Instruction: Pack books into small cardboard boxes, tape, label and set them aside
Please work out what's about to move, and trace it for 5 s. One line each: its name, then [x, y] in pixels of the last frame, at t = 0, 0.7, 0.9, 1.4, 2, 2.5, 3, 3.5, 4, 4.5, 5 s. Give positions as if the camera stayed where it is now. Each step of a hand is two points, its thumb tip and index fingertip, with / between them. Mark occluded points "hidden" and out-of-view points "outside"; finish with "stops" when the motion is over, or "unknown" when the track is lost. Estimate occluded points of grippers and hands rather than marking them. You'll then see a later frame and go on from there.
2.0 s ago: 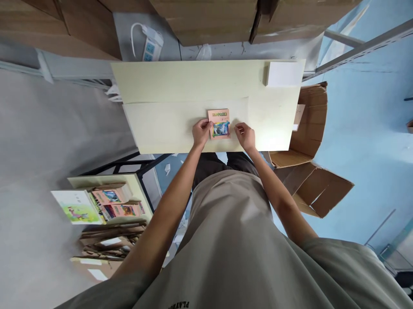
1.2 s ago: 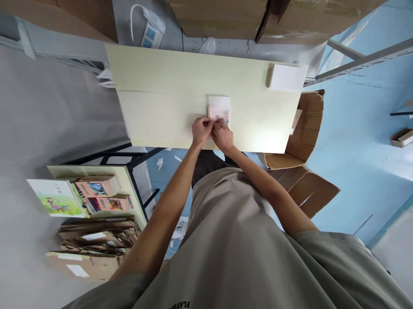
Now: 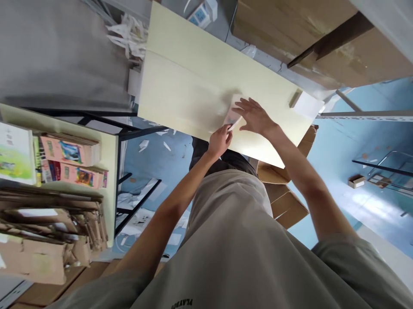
small pink book: [232, 118] [218, 115] stops
white foam wrapping sheet: [233, 114] [218, 112] [219, 111] [219, 110] [219, 114] [219, 114] [218, 113] [219, 111] [218, 111] [218, 112] [219, 116]
yellow and black utility knife: hidden hidden hidden hidden hidden hidden [255, 94] [215, 105] [206, 102] [202, 118] [194, 147]
left hand: [230, 132]/[232, 128] [212, 125]/[210, 126] [213, 128]/[208, 126] [207, 122]/[215, 111] outside [222, 5]/outside [206, 114]/[207, 104] [200, 110]/[207, 96] [201, 108]/[212, 95] [203, 111]/[210, 96] [206, 107]/[212, 96]
right hand: [232, 123]/[232, 113] [225, 92]/[227, 97] [226, 96]/[226, 97] [217, 124]/[213, 114] outside outside [249, 102]/[250, 94] [215, 115]/[220, 105] [208, 111]/[214, 101] [206, 126]/[210, 116] [202, 155]/[198, 151]

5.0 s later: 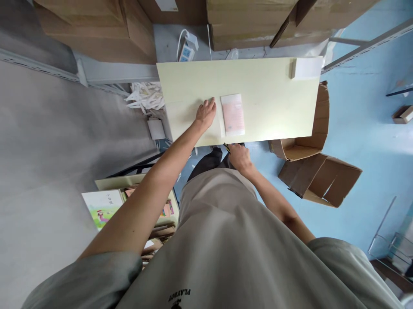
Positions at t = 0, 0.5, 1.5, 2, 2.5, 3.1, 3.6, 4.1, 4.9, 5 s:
small pink book: [234, 117] [234, 117] [234, 117] [234, 115] [244, 114] [272, 66] [293, 58] [297, 61] [294, 71] [299, 73]
white foam wrapping sheet: [233, 115] [233, 115] [233, 115] [233, 113] [243, 112] [271, 63] [288, 55] [296, 58] [292, 68] [298, 70]
yellow and black utility knife: [228, 148] [251, 108] outside outside stops
left hand: [219, 114]/[219, 104] [215, 117]/[217, 104] [214, 96]/[210, 85] [227, 123]/[226, 118] [240, 123]/[238, 116] [231, 61]/[232, 75] [259, 50]/[252, 76] [290, 67]/[269, 82] [274, 79]/[253, 69] [282, 81]/[260, 77]
right hand: [234, 152]/[229, 151] [249, 119]/[248, 103] outside [241, 116]/[239, 110] [246, 112]/[249, 109] [281, 69]/[267, 65] [304, 61]/[283, 59] [303, 64]/[283, 61] [309, 69]/[285, 87] [316, 72]/[289, 87]

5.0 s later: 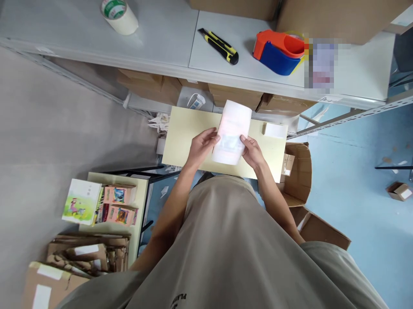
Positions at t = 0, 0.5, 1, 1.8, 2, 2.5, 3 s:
small pink book: [232, 134] [236, 139] [236, 141] [198, 138] [186, 133] [182, 126] [180, 127]
white foam wrapping sheet: [232, 132] [236, 137] [235, 139] [197, 137] [185, 131] [181, 125] [180, 126]
left hand: [220, 136]/[218, 131] [227, 140]/[224, 133] [231, 141]/[228, 142] [188, 139]/[190, 141] [176, 133]/[179, 134] [174, 132]/[178, 128] [158, 129]/[161, 130]
right hand: [241, 136]/[235, 140] [244, 139]/[237, 142] [245, 144]/[247, 136] [206, 139]/[206, 137] [195, 134]/[195, 131] [188, 130]/[190, 126] [187, 135]/[193, 134]

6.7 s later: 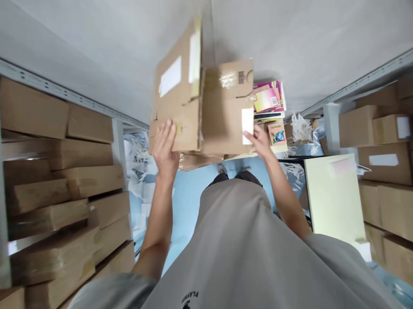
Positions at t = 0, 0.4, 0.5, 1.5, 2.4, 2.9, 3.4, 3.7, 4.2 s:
flattened cardboard box with white labels: [176, 94] [205, 119] [375, 171] stops
small brown cardboard box: [228, 107] [304, 146] [313, 151] [397, 225] [388, 223] [379, 220] [382, 222] [381, 223] [378, 221]
left hand: [175, 139]/[174, 125] [233, 156]/[230, 135] [247, 152]/[246, 129] [357, 190]/[352, 182] [366, 199]/[351, 192] [356, 198]/[349, 191] [356, 206]/[352, 197] [353, 199]/[359, 198] [357, 200]/[356, 197]
right hand: [243, 130]/[245, 131] [311, 171]/[315, 177] [316, 179]/[320, 185] [390, 243]/[382, 241] [385, 239]/[368, 230] [376, 231]/[361, 228] [375, 237]/[359, 228] [372, 234]/[367, 229] [372, 233]/[360, 225]

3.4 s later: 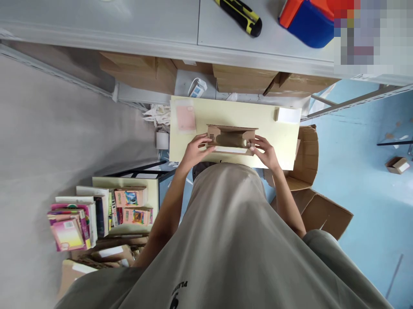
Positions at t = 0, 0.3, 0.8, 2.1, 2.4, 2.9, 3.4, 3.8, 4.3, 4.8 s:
small brown cardboard box: [231, 140] [232, 142] [231, 142] [231, 137] [231, 138] [221, 134] stops
orange and blue tape dispenser: [310, 19] [310, 19] [310, 19] [310, 19] [310, 19] [309, 17] [282, 72] [242, 130] [233, 147] [224, 144]
left hand: [215, 149]/[211, 139] [211, 143]/[212, 133] [213, 139]/[212, 134] [211, 132]/[212, 131] [211, 132]/[210, 131] [269, 56]/[269, 54] [251, 112]/[250, 106] [231, 149]/[230, 147] [215, 130]/[217, 134] [210, 136]/[211, 140]
right hand: [249, 149]/[248, 143] [249, 145]/[252, 133] [249, 142]/[247, 137] [250, 136]/[248, 131] [250, 138]/[248, 132] [306, 35]/[325, 4] [271, 85]/[277, 75] [234, 141]/[235, 133] [231, 159]/[238, 149] [223, 152]/[235, 148]

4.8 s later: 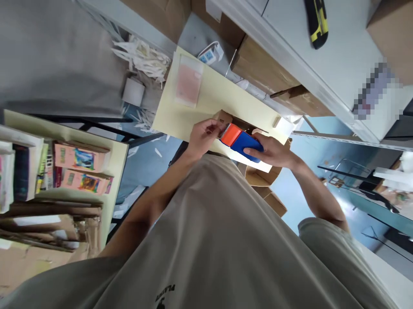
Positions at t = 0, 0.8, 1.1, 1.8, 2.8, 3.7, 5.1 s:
small brown cardboard box: [227, 121] hidden hidden [224, 128] [237, 132] [239, 134] [239, 138]
orange and blue tape dispenser: [242, 142] [247, 134] [244, 133] [238, 135] [233, 135] [258, 141] [285, 155]
right hand: [242, 151]/[247, 148] [237, 139]/[259, 147] [234, 138]/[255, 147] [229, 140]/[247, 147] [224, 140]/[244, 146] [251, 145]/[261, 146] [281, 157]/[290, 160]

